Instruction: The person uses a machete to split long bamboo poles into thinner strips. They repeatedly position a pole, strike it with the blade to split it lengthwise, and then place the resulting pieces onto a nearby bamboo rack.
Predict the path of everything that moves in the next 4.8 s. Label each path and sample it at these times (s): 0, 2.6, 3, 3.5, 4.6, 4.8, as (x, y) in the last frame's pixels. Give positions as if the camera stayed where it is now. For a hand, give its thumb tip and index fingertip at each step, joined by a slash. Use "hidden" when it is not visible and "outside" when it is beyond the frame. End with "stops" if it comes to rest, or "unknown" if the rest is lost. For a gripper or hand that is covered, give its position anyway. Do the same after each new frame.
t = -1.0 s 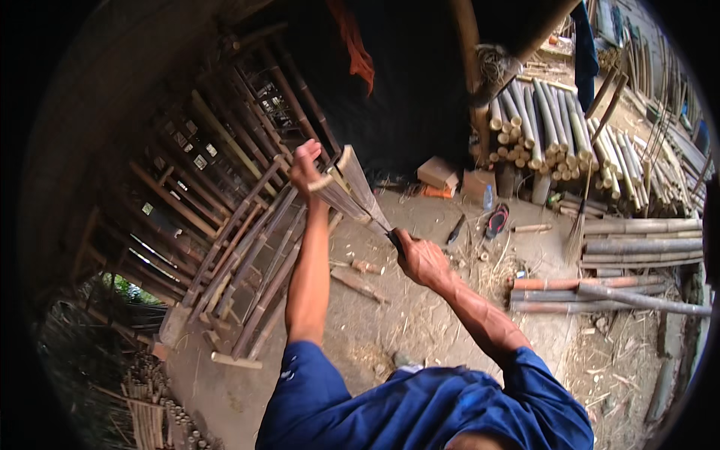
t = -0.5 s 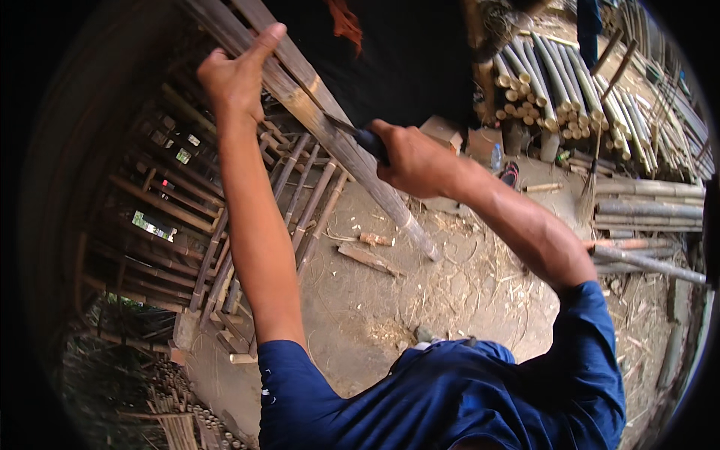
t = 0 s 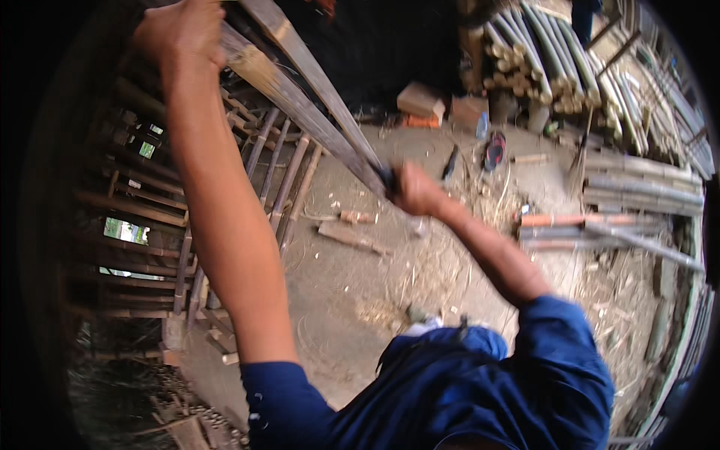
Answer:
black-handled machete: (378, 171) (407, 207) (393, 188) (229, 186) (261, 182) (264, 188)
long split bamboo slat: (304, 96) (307, 124) (210, 178) (230, 186) (247, 206) (247, 211)
left hand: outside (280, 99)/(261, 103) (115, 139)/(114, 143) (152, 113)/(149, 111) (243, 248)/(243, 251) (243, 249)/(242, 252)
right hand: (397, 189)/(397, 180) (434, 218)/(432, 210) (406, 215)/(413, 216) (221, 212)/(226, 202) (254, 201)/(257, 202) (259, 203)/(260, 206)

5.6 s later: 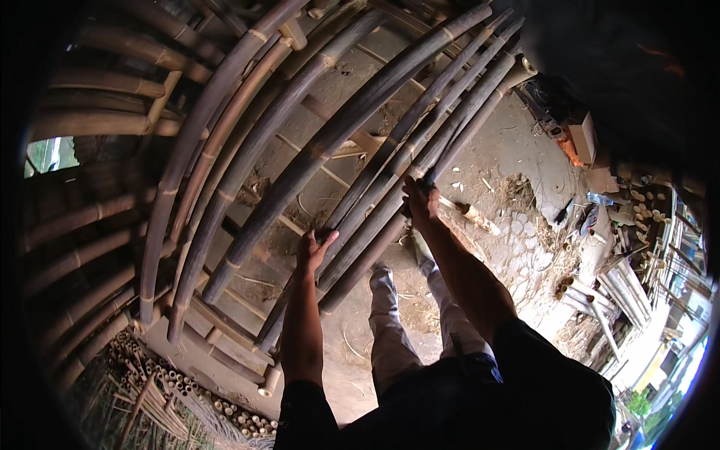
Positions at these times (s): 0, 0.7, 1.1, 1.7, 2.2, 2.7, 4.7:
black-handled machete: (436, 169) (442, 166) (481, 184) (589, 205) (553, 269) (525, 311) (560, 413)
long split bamboo slat: (388, 160) (394, 150) (380, 209) stops
long wide grey bamboo slat: (396, 197) (429, 159) (466, 167) (521, 245) (450, 384) outside hidden
left hand: (338, 233)/(321, 232) (338, 225)/(318, 220) (391, 292)/(360, 270) (342, 419)/(323, 430) outside unknown
right hand: (409, 177)/(417, 186) (417, 173)/(416, 183) (449, 203)/(444, 210) (578, 192)/(564, 186) (552, 256)/(543, 265) (514, 335)/(516, 331) (558, 415)/(562, 403)

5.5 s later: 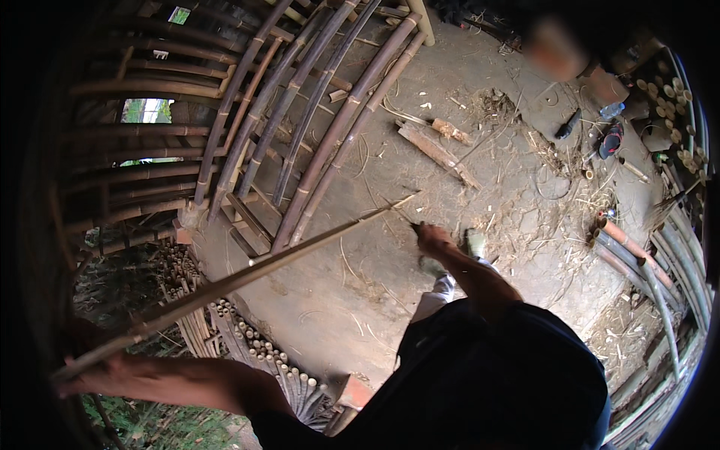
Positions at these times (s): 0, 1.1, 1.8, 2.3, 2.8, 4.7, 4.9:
black-handled machete: (405, 217) (396, 218) (412, 206) (427, 200) (437, 220) (417, 210) (516, 249)
long wide grey bamboo slat: (242, 278) (309, 250) (343, 253) (330, 264) (274, 287) (234, 303) (210, 381)
right hand: (418, 233)/(421, 230) (414, 229)/(416, 228) (428, 215)/(430, 213) (443, 221)/(448, 218) (445, 232)/(438, 240) (462, 242)/(467, 233) (531, 266)/(533, 260)

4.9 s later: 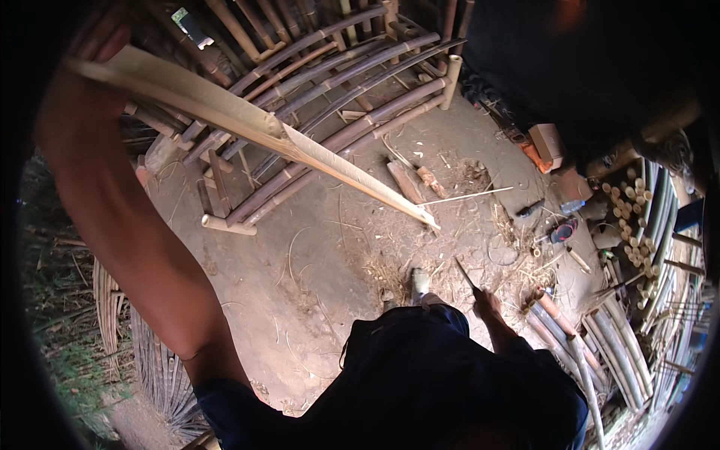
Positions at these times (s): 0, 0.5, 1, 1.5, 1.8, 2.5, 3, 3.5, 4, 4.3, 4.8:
black-handled machete: (468, 278) (469, 272) (474, 296) (513, 280) (584, 295) hidden hidden hidden hidden (658, 335) (612, 286)
long wide grey bamboo slat: (276, 135) (282, 104) (189, 191) outside (660, 293) (653, 372) (659, 370) (674, 358) hidden (657, 335) (669, 265)
right hand: (479, 296)/(481, 292) (467, 293)/(468, 301) (468, 318)/(467, 327) (503, 310)/(499, 311) (560, 339)/(565, 320) (628, 397)/(663, 383) (628, 402)/(665, 388) (639, 398)/(669, 384) unknown

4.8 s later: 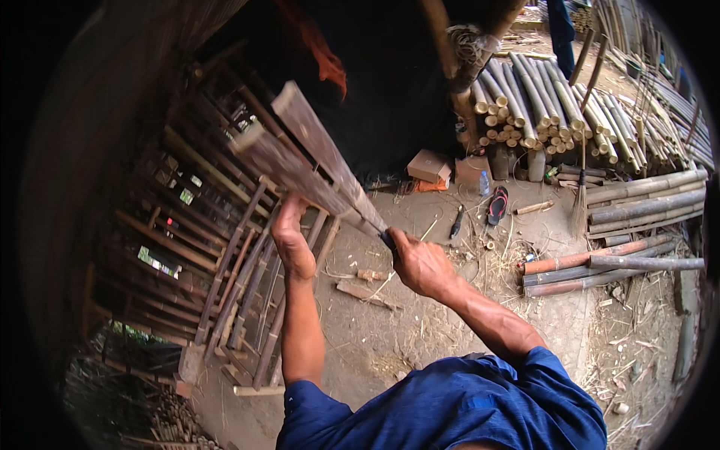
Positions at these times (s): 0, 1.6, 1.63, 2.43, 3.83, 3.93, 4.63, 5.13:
black-handled machete: (371, 225) (388, 262) (387, 262) (372, 267) (307, 164) (287, 169) (249, 216) (261, 219)
long wide grey bamboo slat: (321, 174) (275, 198) (275, 199) (327, 212) (304, 143) (288, 153) (243, 220) (257, 227)
left hand: (304, 213)/(306, 178) (339, 227)/(329, 223) (337, 225)/(328, 223) (320, 208)/(316, 216) (311, 158)/(303, 162) (297, 170)/(291, 174) (227, 248)/(209, 242) (253, 291)/(249, 294)
right hand: (399, 255)/(396, 233) (401, 273)/(406, 272) (399, 273)/(404, 272) (384, 274)/(382, 264) (330, 203)/(330, 190) (312, 209)/(313, 198) (243, 233)/(247, 229) (254, 233)/(259, 234)

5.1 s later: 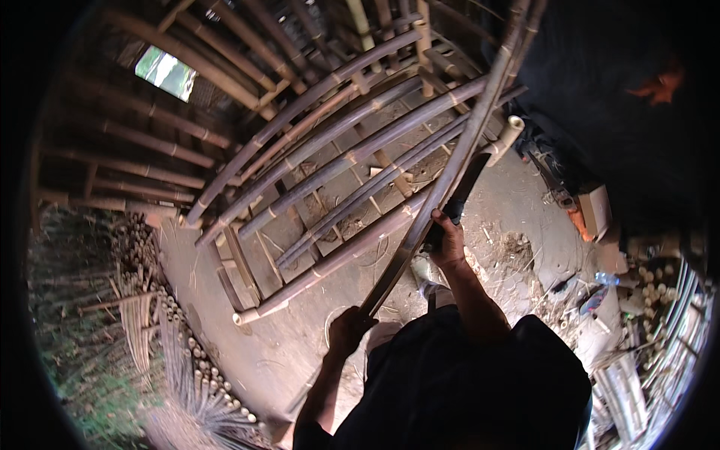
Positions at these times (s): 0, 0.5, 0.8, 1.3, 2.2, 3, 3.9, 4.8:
black-handled machete: (464, 191) (428, 161) (441, 168) (477, 175) (475, 161) (485, 175) (489, 181) (461, 173)
long wide grey bamboo slat: (441, 193) (369, 201) (375, 209) (392, 221) (391, 222) (390, 230) (391, 233) (406, 199)
left hand: (377, 322)/(365, 319) (349, 233)/(337, 229) (358, 229)/(350, 222) (388, 214)/(379, 217) (396, 206)/(388, 208) (392, 213)/(383, 215) (393, 208)/(386, 214) (379, 209)/(377, 210)
right hand: (434, 213)/(437, 211) (413, 161)/(411, 161) (426, 170)/(423, 169) (462, 177)/(458, 174) (462, 168)/(460, 172) (468, 182)/(468, 184) (475, 184)/(471, 187) (437, 181)/(446, 182)

